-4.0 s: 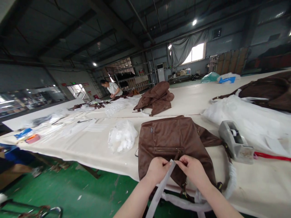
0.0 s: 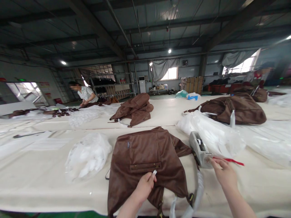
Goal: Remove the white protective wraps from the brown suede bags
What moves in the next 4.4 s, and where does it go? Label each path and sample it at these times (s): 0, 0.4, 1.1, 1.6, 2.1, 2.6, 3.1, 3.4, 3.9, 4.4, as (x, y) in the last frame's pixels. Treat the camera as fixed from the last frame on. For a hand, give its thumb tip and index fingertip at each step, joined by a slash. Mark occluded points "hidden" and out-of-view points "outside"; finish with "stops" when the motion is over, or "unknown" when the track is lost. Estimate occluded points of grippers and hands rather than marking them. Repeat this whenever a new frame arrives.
brown suede bag with front pocket: hidden (145, 159) (143, 158) (143, 158) (146, 161) (148, 161) (148, 162) (149, 162) (148, 163) (141, 165)
long white protective strip: hidden (154, 174) (154, 176) (154, 176) (154, 180) (154, 208) (158, 179) (160, 178) (152, 212) (140, 217)
right hand: (211, 159)/(212, 161) (212, 163)/(212, 166) (155, 177)/(159, 185) (155, 175)/(157, 182) (157, 180)/(157, 185) (156, 179)/(161, 186) (164, 171)/(164, 185) (160, 177)/(164, 187) (157, 179)/(161, 190) (163, 173)/(165, 179)

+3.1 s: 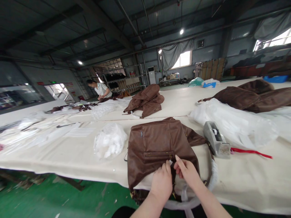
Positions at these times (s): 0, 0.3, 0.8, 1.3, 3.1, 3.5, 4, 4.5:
brown suede bag with front pocket: (159, 147) (160, 147) (159, 147) (155, 148) (272, 63) (195, 108) stops
brown suede bag with gold zipper: (195, 137) (195, 137) (195, 137) (195, 137) (195, 137) (166, 143) (169, 140) (173, 151)
long white protective strip: (170, 164) (171, 163) (164, 189) (154, 191) hidden hidden hidden hidden
left hand: (165, 174)/(167, 162) (167, 172)/(168, 164) (169, 168)/(170, 173) (159, 166)/(161, 172) (130, 155)/(132, 161) (151, 156)/(149, 155) (178, 182)/(167, 162) (140, 181)/(152, 173)
right hand: (175, 158)/(175, 169) (172, 162)/(175, 171) (169, 164)/(173, 173) (174, 159)/(176, 164) (225, 104)/(225, 102) (200, 147)/(198, 144) (180, 190)/(179, 195) (185, 186)/(184, 188)

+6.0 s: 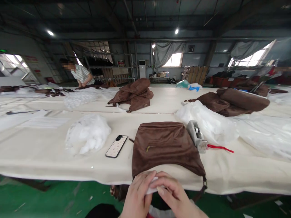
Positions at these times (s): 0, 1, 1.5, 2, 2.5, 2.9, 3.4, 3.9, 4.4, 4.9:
brown suede bag with gold zipper: (165, 145) (167, 148) (166, 148) (166, 148) (166, 148) (167, 147) (169, 146) stops
long white protective strip: (152, 185) (121, 198) (125, 208) (123, 212) outside outside outside outside (127, 213) (128, 210)
left hand: (150, 188)/(156, 173) (119, 198)/(115, 210) (125, 209)/outside (124, 214)/outside (128, 208)/outside (128, 205)/outside (132, 193)/(122, 207) (136, 184)/(131, 198) (137, 183)/(136, 191) (137, 179)/(138, 188)
right hand: (159, 190)/(152, 190) (134, 193)/(135, 196) (148, 176)/(147, 176) (148, 173)/(148, 174) (133, 194)/(133, 196) (132, 189)/(136, 198) (137, 180)/(142, 189) (141, 178)/(144, 183) (143, 177)/(142, 178) (142, 177)/(141, 182)

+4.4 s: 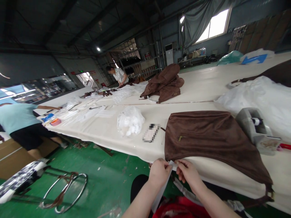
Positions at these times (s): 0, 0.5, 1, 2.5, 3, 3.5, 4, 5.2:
brown suede bag with gold zipper: (208, 138) (208, 138) (206, 138) hidden hidden (197, 137) (203, 139) (205, 139)
long white protective strip: (163, 187) (164, 185) (170, 163) hidden hidden (166, 163) (157, 195) (162, 194)
right hand: (176, 163)/(174, 163) (175, 162)/(174, 166) (170, 162)/(171, 169) (254, 132)/(250, 130) (272, 135)/(271, 138) (277, 149)/(276, 153) (183, 163)/(188, 171) (169, 170)/(173, 176)

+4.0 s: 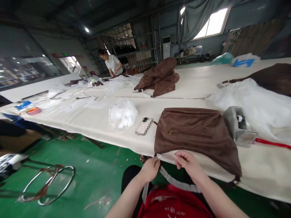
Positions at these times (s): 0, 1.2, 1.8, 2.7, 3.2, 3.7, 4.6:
long white protective strip: (148, 183) (152, 182) (159, 160) hidden hidden hidden (153, 169)
long white protective strip: hidden hidden hidden hidden hidden (234, 127) (133, 175)
left hand: (158, 160)/(160, 166) (160, 158)/(162, 166) (156, 166)/(158, 158) unknown
right hand: (175, 154)/(178, 162) (160, 161)/(164, 166) (159, 159)/(162, 166) (196, 145)/(195, 154) (270, 125)/(264, 127) (240, 135)/(228, 135) (179, 153)/(172, 139)

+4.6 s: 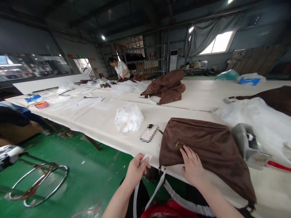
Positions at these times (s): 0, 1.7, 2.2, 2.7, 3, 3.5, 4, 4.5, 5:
long white protective strip: (137, 185) (130, 153) (133, 148) (157, 175) (164, 179) (159, 183) (173, 177) (172, 182) (173, 184)
small white square wrap: hidden hidden hidden (172, 148) (180, 167) (171, 150) (173, 145) stops
left hand: (149, 158)/(147, 164) (134, 131)/(134, 131) (130, 127)/(129, 129) (164, 148)/(163, 151) (177, 166)/(175, 167) (169, 151)/(168, 154) (170, 145)/(173, 147) (170, 147)/(173, 149) (170, 148)/(173, 150)

